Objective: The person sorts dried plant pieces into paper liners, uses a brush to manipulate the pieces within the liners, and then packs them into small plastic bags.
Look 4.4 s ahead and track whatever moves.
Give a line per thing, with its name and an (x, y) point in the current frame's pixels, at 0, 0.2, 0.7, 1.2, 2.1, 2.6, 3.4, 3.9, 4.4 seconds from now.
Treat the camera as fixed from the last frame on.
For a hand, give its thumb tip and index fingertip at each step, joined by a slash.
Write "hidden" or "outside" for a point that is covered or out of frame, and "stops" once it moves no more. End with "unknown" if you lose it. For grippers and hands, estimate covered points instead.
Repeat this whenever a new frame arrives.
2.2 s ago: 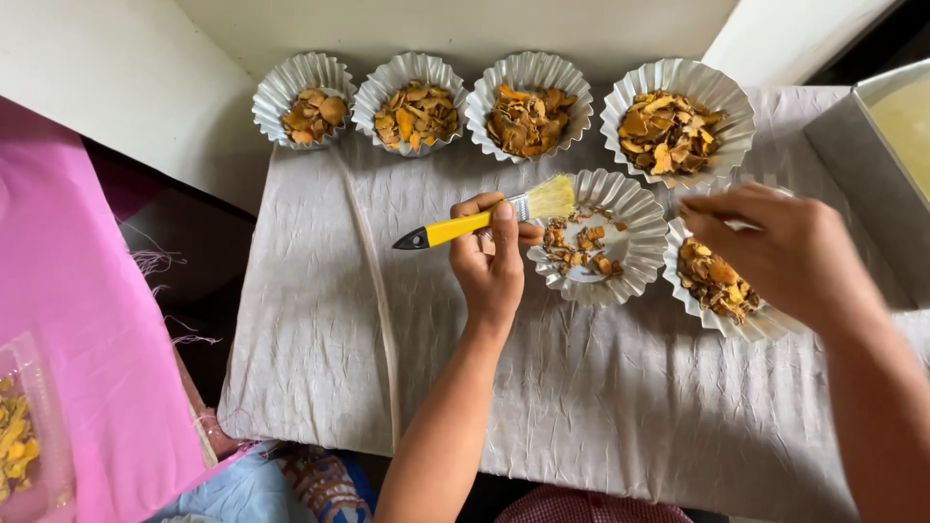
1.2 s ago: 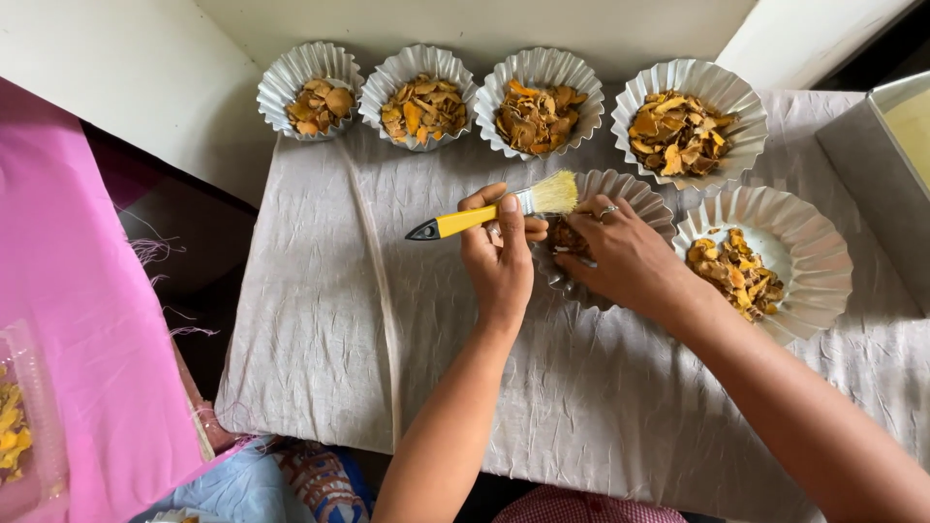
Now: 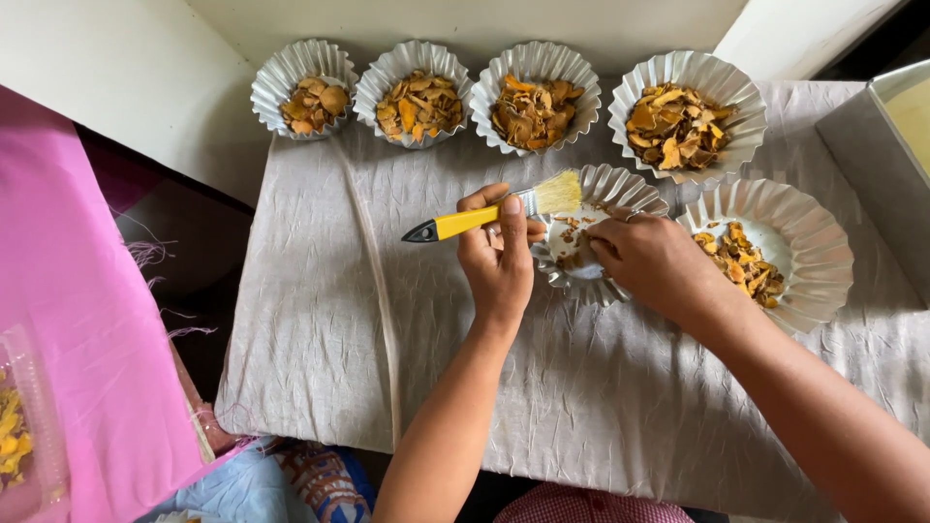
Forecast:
bunch of dried orange plant pieces: (596, 250) (603, 221) (623, 210) (740, 267) stops
left hand: (514, 203)/(505, 186) (507, 203)/(508, 190) (512, 204)/(515, 198) (517, 205)/(521, 199) (494, 198)/(497, 192) (498, 197)/(501, 192) (500, 199)/(501, 192) (508, 202)/(511, 195) (513, 200)/(521, 197)
right hand: (588, 251)/(593, 244) (603, 228)/(596, 213) (633, 202)/(625, 186) (676, 252)/(673, 228) (565, 248)/(571, 230) (571, 279)/(565, 267) (598, 274)/(609, 260) (595, 244)/(595, 232) (634, 206)/(625, 197)

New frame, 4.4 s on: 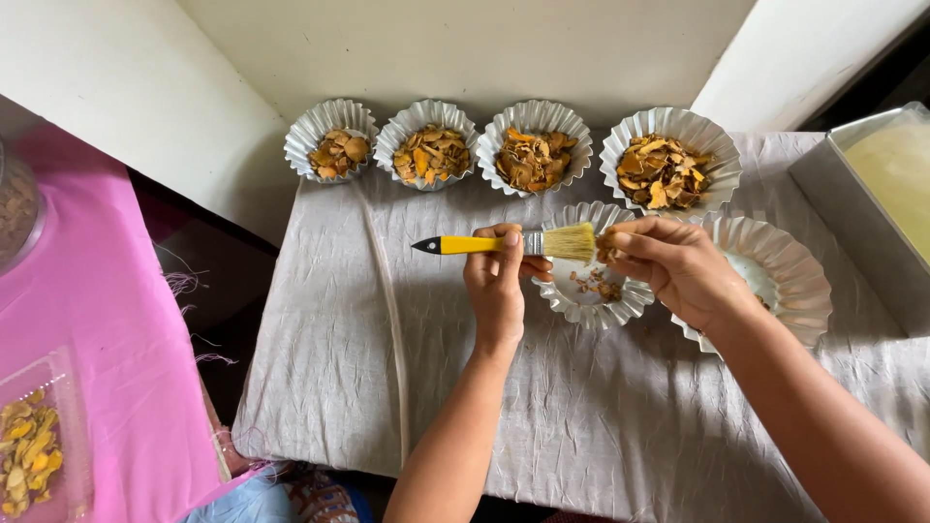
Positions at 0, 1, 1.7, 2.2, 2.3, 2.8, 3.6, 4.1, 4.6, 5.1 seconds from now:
left hand: (513, 234)/(520, 232) (517, 238)/(523, 238) (509, 242)/(509, 234) (532, 243)/(518, 227) stops
right hand: (622, 240)/(613, 232) (732, 297)/(728, 284) (707, 280)/(696, 251) (606, 318)/(610, 300) (599, 321)/(603, 306) (595, 302)/(594, 299) (595, 306)/(593, 301) (589, 320)/(596, 303) (599, 308)/(603, 304) (584, 323)/(585, 316)

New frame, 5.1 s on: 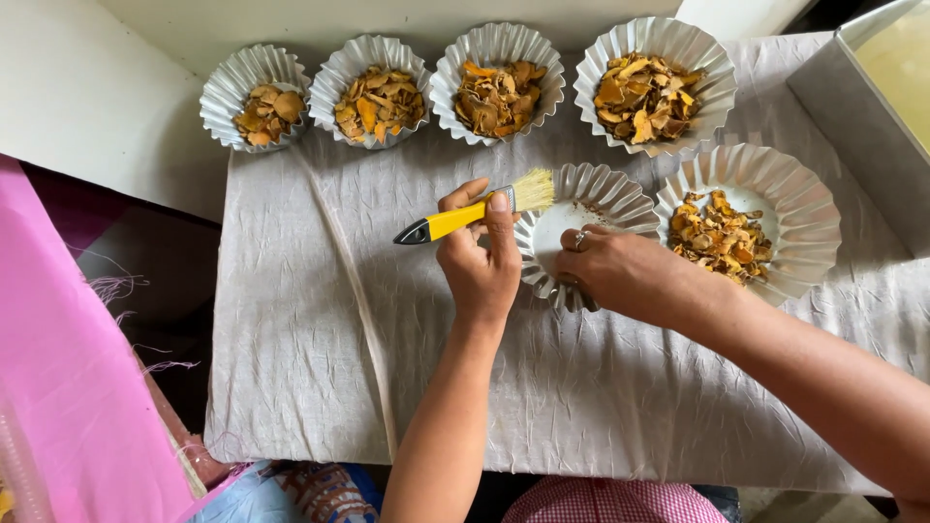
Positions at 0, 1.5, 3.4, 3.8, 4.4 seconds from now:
yellow-handled paintbrush: (477, 212) (477, 98) (479, 129) stops
fluted metal tin with crumbs: (586, 235) (586, 235) (915, 458) (908, 431) (908, 431)
large fluted metal tin of small dried pieces: (747, 224) (747, 224) (747, 224) (726, 232) (555, 272)
small clear plastic bag: hidden hidden hidden (890, 256) (655, 277)
bunch of dried orange plant pieces: (719, 237) (719, 237) (719, 237) (715, 245) (543, 292)
left hand: (505, 199)/(486, 178) (444, 123)/(499, 59) (869, 517)/(831, 522) (700, 312)/(716, 292) (549, 341)/(538, 305)
right hand: (567, 280)/(569, 272) (637, 302)/(625, 271) unknown

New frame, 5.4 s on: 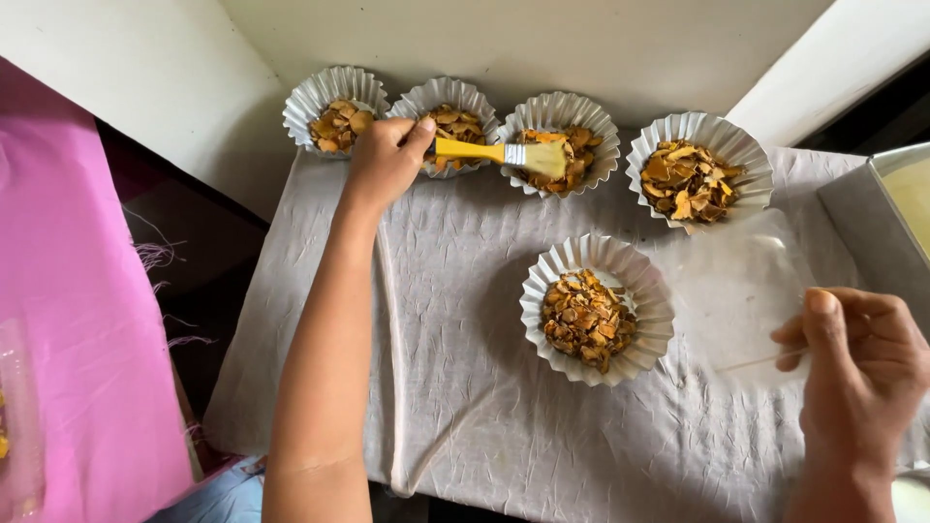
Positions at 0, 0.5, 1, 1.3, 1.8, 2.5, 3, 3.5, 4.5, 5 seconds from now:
small clear plastic bag: (734, 298) (661, 295) (735, 343) (793, 353) (748, 364) (784, 290) (766, 330) (699, 300) (648, 347) (644, 318)
left hand: (430, 122)/(402, 161) (610, 260)/(595, 184) (675, 297)/(658, 247) (739, 366)/(716, 305) (737, 391)/(731, 355) (742, 394)/(720, 373) (705, 345)/(688, 346) (640, 309)/(658, 302) (640, 350)/(653, 347) (643, 323)/(658, 293)
right hand: (812, 292)/(810, 305) (717, 273)/(713, 281) (663, 453)/(847, 304) (682, 361)/(873, 290) (662, 355)/(798, 292) (739, 435)/(770, 330) (721, 348)/(737, 380) (684, 345)/(699, 381) (620, 371)/(670, 309) (719, 321)/(726, 275)

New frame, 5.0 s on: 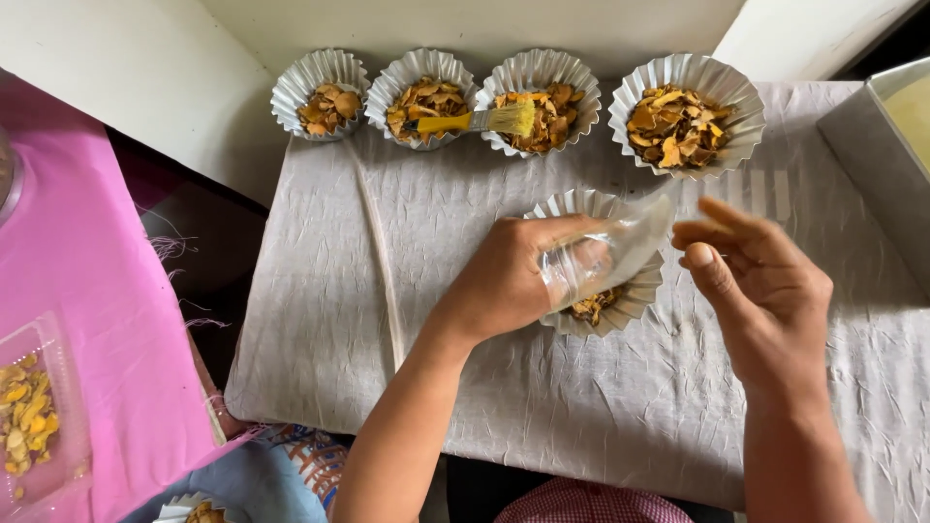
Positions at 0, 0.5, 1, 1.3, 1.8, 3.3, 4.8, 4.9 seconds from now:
small clear plastic bag: (610, 254) (626, 256) (647, 268) (669, 289) (712, 250) (703, 251) (756, 225) (746, 232)
bunch of dried orange plant pieces: (656, 292) (656, 292) (656, 292) (656, 292) (656, 292) (657, 264) (773, 217) (764, 219)
left hand: (607, 258)/(626, 229) (597, 260)/(608, 223) (631, 293)/(637, 240) (651, 303)/(667, 256) (550, 277)/(546, 244) (622, 292)/(636, 251) (641, 314)/(642, 251) (607, 314)/(638, 254)
right hand: (693, 254)/(702, 207) (693, 265)/(695, 257) (615, 340)/(722, 228) (624, 332)/(677, 240) (675, 291)/(726, 203) (679, 288)/(710, 210) (698, 272)/(789, 185) (692, 275)/(780, 186)

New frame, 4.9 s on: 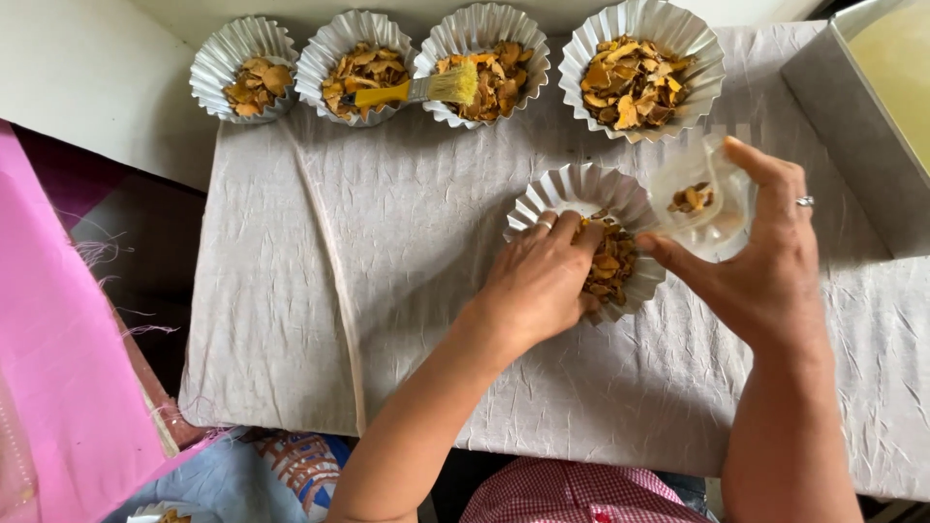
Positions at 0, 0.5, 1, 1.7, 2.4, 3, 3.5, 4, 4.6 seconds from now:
small clear plastic bag: (700, 200) (686, 211) (674, 217) (658, 219) (657, 221) (666, 212) (742, 187) (713, 194) (684, 216)
bunch of dried orange plant pieces: (692, 199) (687, 211) (685, 215) (663, 210) (671, 224) (655, 217) (733, 190) (709, 196) (695, 211)
left hand: (567, 292)/(596, 227) (553, 281)/(577, 229) (562, 253)/(576, 225) (597, 245)/(598, 242) (611, 220)/(626, 172) (655, 263)/(643, 209) (626, 233)/(628, 180) (601, 281)/(613, 219) (569, 268)/(585, 243)
right hand: (646, 249)/(734, 147) (641, 257)/(709, 157) (641, 262)/(692, 166) (625, 271)/(653, 177) (618, 270)/(670, 172) (637, 267)/(692, 169) (663, 225)/(773, 147) (662, 236)/(741, 162) (649, 261)/(712, 172)

